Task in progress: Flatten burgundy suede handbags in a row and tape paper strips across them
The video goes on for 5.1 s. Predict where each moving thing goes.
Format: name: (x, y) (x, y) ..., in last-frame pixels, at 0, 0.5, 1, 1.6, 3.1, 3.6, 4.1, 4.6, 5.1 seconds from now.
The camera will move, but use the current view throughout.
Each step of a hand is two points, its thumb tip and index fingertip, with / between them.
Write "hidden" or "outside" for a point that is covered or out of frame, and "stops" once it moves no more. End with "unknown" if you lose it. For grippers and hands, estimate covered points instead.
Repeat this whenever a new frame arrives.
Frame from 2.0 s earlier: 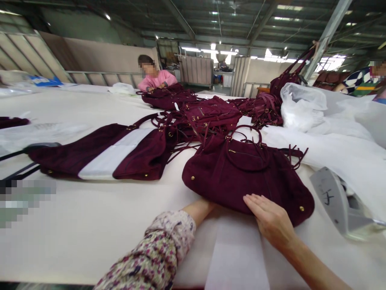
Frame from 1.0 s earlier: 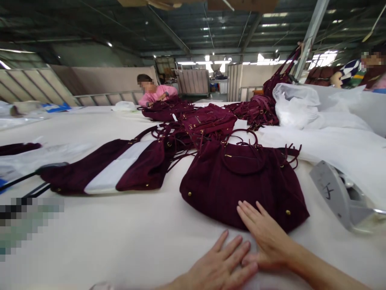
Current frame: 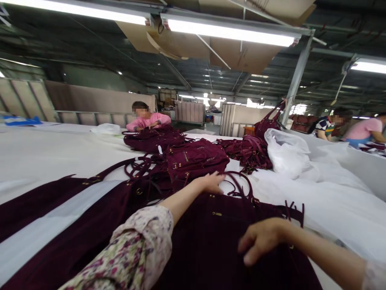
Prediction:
burgundy suede handbag: (232, 246) (240, 234) (240, 233) (238, 232) (253, 212) (256, 208) (251, 212) stops
left hand: (224, 193)/(222, 187) (243, 198)/(238, 192) (234, 177)/(237, 183) (236, 187)/(237, 186) (243, 164)/(236, 164) (245, 164)/(239, 165) (247, 166)/(240, 167) stops
right hand: (250, 266)/(241, 256) (252, 187)/(259, 193) (255, 177)/(254, 176) (250, 186)/(252, 185) outside outside (328, 202)/(325, 206) (329, 216)/(313, 207) (320, 209)/(316, 208)

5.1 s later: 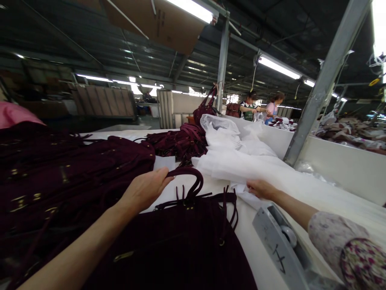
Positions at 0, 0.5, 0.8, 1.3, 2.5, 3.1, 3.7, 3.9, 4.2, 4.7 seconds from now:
burgundy suede handbag: (172, 248) (175, 253) (176, 256) (175, 257) (164, 286) outside outside outside outside (161, 284)
small white paper tie: hidden hidden (244, 188) (246, 189) (177, 165) (184, 160) (183, 165) (182, 164) (184, 168) (184, 156)
left hand: (172, 178)/(164, 182) (174, 178)/(166, 182) (173, 178)/(167, 182) (174, 178)/(167, 182) (159, 179)/(160, 172) (157, 173)/(157, 181) (147, 179)/(159, 170) (144, 179)/(156, 171) (150, 173)/(158, 170) (158, 174)/(167, 168)
right hand: (251, 192)/(249, 191) (251, 191)/(249, 191) (250, 190)/(250, 191) (249, 189)/(252, 191) (156, 208)/(153, 212) (151, 179)/(157, 179) (155, 173)/(159, 173) (158, 169)/(162, 167) (152, 165)/(159, 166) (159, 142)/(164, 145)

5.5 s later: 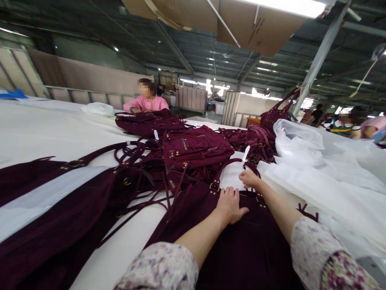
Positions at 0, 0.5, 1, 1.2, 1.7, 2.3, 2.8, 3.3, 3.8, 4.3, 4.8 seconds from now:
burgundy suede handbag: (235, 242) (235, 249) outside outside outside outside outside outside outside outside (258, 275)
long white paper strip: (232, 177) (235, 176) (239, 220) (246, 252) outside stops
left hand: (250, 209)/(238, 190) (248, 209)/(240, 199) (220, 244)/(223, 212) (218, 266)/(232, 242) outside outside outside outside outside outside outside

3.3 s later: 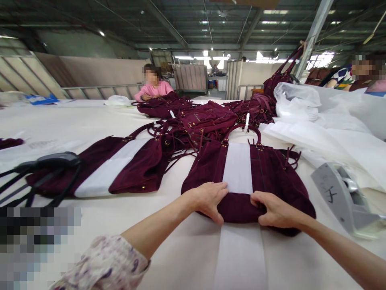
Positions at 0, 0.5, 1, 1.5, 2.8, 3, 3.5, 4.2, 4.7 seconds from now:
burgundy suede handbag: (244, 184) (245, 178) (247, 179) (247, 174) (251, 177) (251, 177) (251, 180) (252, 178) (250, 177)
left hand: (223, 225)/(230, 194) (221, 195)/(227, 190) (219, 194)/(227, 187) (219, 190)/(227, 185) (218, 159)/(212, 164) (220, 154)/(215, 156) (202, 161)/(199, 163) (217, 175)/(218, 161) (235, 180)/(241, 167)
right hand: (265, 218)/(261, 209) (247, 201)/(250, 194) (267, 203)/(260, 195) (287, 214)/(289, 202) (254, 184)/(260, 180) (251, 185)/(256, 183) (252, 187)/(255, 183) (250, 187)/(257, 185) (248, 187)/(256, 185)

